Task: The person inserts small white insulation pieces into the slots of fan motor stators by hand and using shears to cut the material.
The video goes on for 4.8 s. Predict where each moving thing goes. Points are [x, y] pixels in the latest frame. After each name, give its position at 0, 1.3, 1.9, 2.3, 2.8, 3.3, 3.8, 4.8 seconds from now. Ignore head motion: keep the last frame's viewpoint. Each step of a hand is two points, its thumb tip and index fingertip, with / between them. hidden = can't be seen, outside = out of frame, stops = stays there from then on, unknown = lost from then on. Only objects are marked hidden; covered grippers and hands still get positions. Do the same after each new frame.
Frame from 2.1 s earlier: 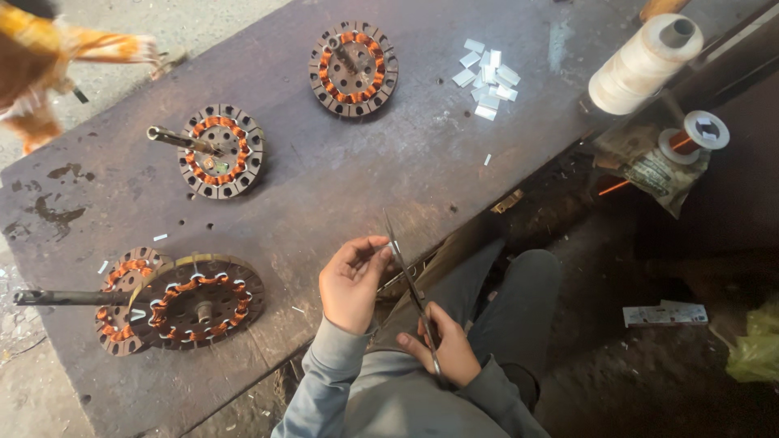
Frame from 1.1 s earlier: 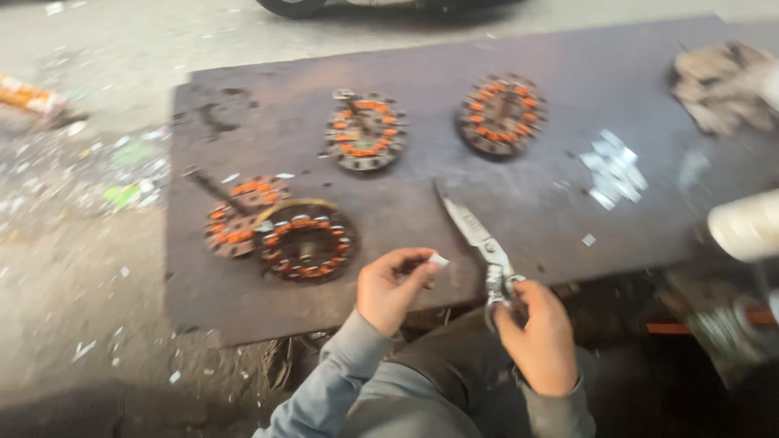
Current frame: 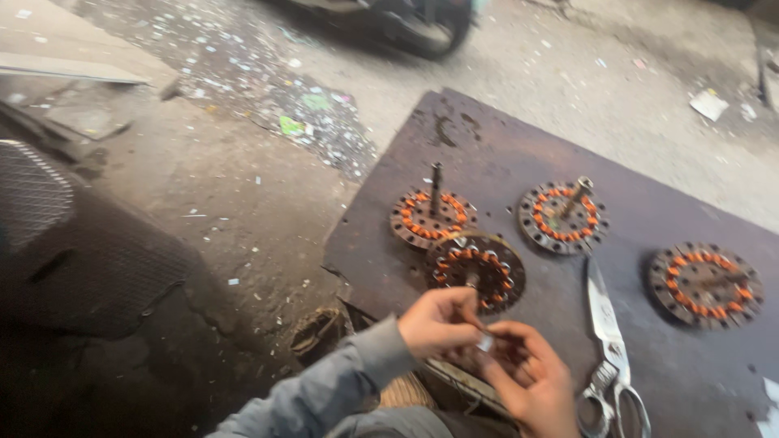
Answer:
large metal shears: [612, 352] [612, 352] [612, 352] [612, 352] [612, 352] [612, 352] [612, 352] [601, 364]
copper-wound stator with brass-colored rim: [475, 273] [490, 311] [484, 313] [482, 327] [479, 343] [480, 349] [481, 330] [464, 268]
small white insulation piece: [484, 342] [517, 321] [506, 319] [504, 320] [499, 340] [500, 345] [505, 328] hidden
left hand: [481, 334]/[469, 326] [496, 326]/[493, 260] [492, 333]/[497, 292] [485, 338]/[493, 307] [473, 355]/[489, 327] [476, 361]/[495, 332] [484, 338]/[495, 308] [576, 340]/[596, 319]
right hand: [487, 354]/[493, 329] [519, 323]/[530, 321] [509, 334]/[529, 310] [507, 338]/[518, 314] [505, 353]/[517, 333] [513, 361]/[517, 340] [513, 342]/[529, 315] [583, 433]/[619, 423]

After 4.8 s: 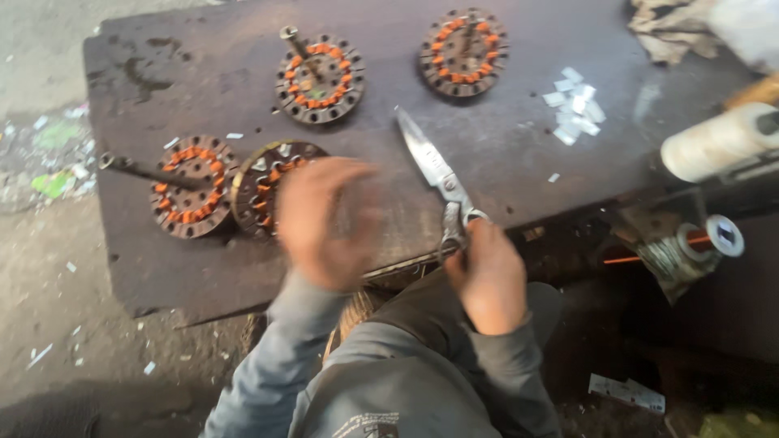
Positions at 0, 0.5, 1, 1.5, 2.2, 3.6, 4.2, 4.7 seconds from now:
large metal shears: [449, 186] [474, 276] [459, 287] [457, 285] [458, 283] [540, 274] [614, 279] [474, 282]
small white insulation piece: hidden hidden [558, 119] [468, 212] [481, 219] [496, 239] [517, 252] [451, 194]
left hand: [377, 197]/[372, 168] [560, 104]/[556, 92] [549, 132]/[546, 123] [470, 217]/[471, 206] [473, 223]/[475, 212] [487, 239]/[489, 226] [506, 259]/[506, 251] [450, 197]/[455, 180]
right hand: [454, 253]/[469, 226] [468, 309]/[458, 323] [451, 318]/[438, 321] [427, 305]/[450, 315] [428, 302]/[450, 304] [489, 283]/[497, 283] [522, 264]/[550, 264] [471, 339]/[446, 310]

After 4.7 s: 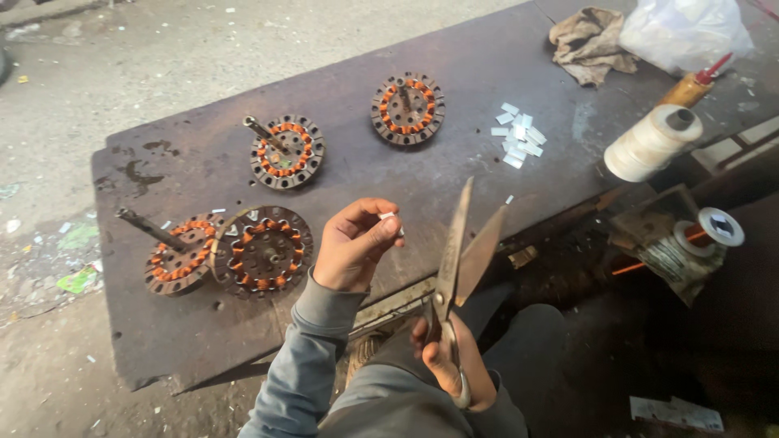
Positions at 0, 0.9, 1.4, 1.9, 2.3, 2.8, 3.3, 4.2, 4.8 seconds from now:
large metal shears: [442, 298] [412, 318] [410, 319] [405, 319] [397, 323] [404, 314] [425, 248] [384, 214] [384, 214]
small white insulation piece: [391, 220] [385, 214] [379, 217] [380, 209] [375, 215] [380, 203] [334, 213] [371, 239] [377, 257]
left hand: [390, 223]/[393, 208] [382, 224]/[381, 201] [369, 217]/[367, 200] [369, 213]/[369, 201] [365, 211]/[364, 204] [370, 209]/[371, 203] [324, 218]/[323, 209] [342, 265]/[345, 255] [357, 278]/[353, 281]
right hand: [436, 351]/[421, 330] [398, 372]/[417, 361] [411, 380]/[402, 358] [407, 386]/[401, 355] [395, 387]/[388, 351] [402, 370]/[414, 358] [445, 271]/[458, 273] [399, 239]/[398, 225] [396, 253]/[396, 244]

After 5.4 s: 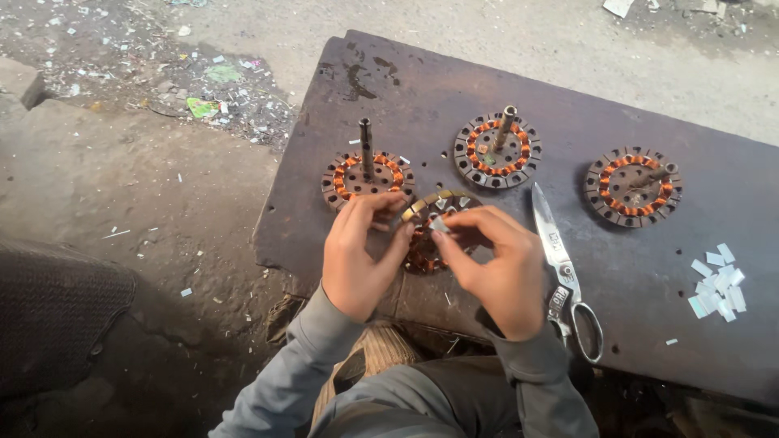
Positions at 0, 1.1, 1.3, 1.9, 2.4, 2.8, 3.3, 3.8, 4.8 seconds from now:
large metal shears: [566, 271] [566, 271] [566, 271] [566, 271] [574, 287] [571, 364] [524, 411] [541, 432] [563, 389]
small white insulation piece: [439, 225] [421, 209] [423, 210] hidden hidden hidden hidden hidden hidden
left hand: [405, 230]/[399, 203] [422, 222]/[410, 207] [424, 221]/[412, 205] [423, 225]/[408, 197] [550, 279]/[573, 264] [667, 263]/[681, 258] [669, 277]/[670, 276] [554, 376]/[583, 341] [584, 336]/[586, 325]
right hand: [440, 235]/[449, 224] [434, 215]/[433, 188] [435, 216]/[434, 188] [484, 253]/[515, 214] [545, 337]/[570, 318] [551, 385]/[573, 397] [490, 426]/outside outside [521, 404]/[539, 406]

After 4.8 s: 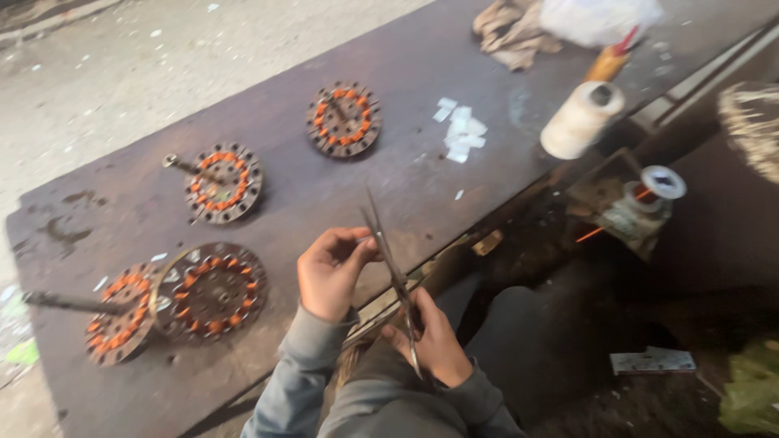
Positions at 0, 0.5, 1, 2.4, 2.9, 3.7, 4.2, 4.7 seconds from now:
large metal shears: [400, 290] [390, 297] [387, 298] [471, 255] [464, 277] [402, 315] [409, 308] [392, 318]
small white insulation piece: [376, 237] [374, 246] [365, 248] [410, 285] [417, 281] [381, 231] [365, 200] [358, 214]
left hand: [368, 244]/[366, 234] [366, 250]/[365, 240] [357, 253]/[355, 245] [401, 289]/[402, 282] [399, 277]/[399, 268] [375, 230]/[373, 204] [360, 207]/[362, 190] [350, 216]/[347, 200]
right hand: [381, 330]/[404, 315] [374, 332]/[392, 327] [388, 342]/[404, 335] [421, 297]/[434, 282] [421, 303]/[436, 290] [409, 345]/[403, 353] [419, 354]/[398, 333] [400, 373]/[390, 352]

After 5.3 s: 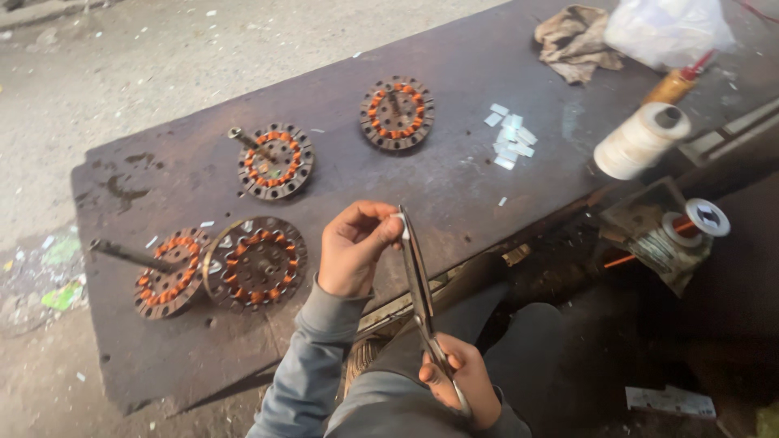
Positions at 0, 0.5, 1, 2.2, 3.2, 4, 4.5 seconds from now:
large metal shears: [424, 319] [419, 215] [392, 212] stops
small white insulation piece: [403, 225] [355, 242] [349, 265] [320, 347] hidden [229, 269] [217, 253]
left hand: [390, 222]/[390, 211] [351, 250]/[350, 242] [345, 275]/[346, 263] [322, 352]/[317, 347] [247, 300]/[235, 279] [237, 277]/[226, 270] [218, 280]/[207, 274]
right hand: [417, 369]/[429, 367] [422, 255]/[449, 246] [356, 270]/[352, 258] [323, 353]/[319, 343] [215, 312]/[202, 303] [228, 267]/[203, 253] [237, 272]/[212, 247]

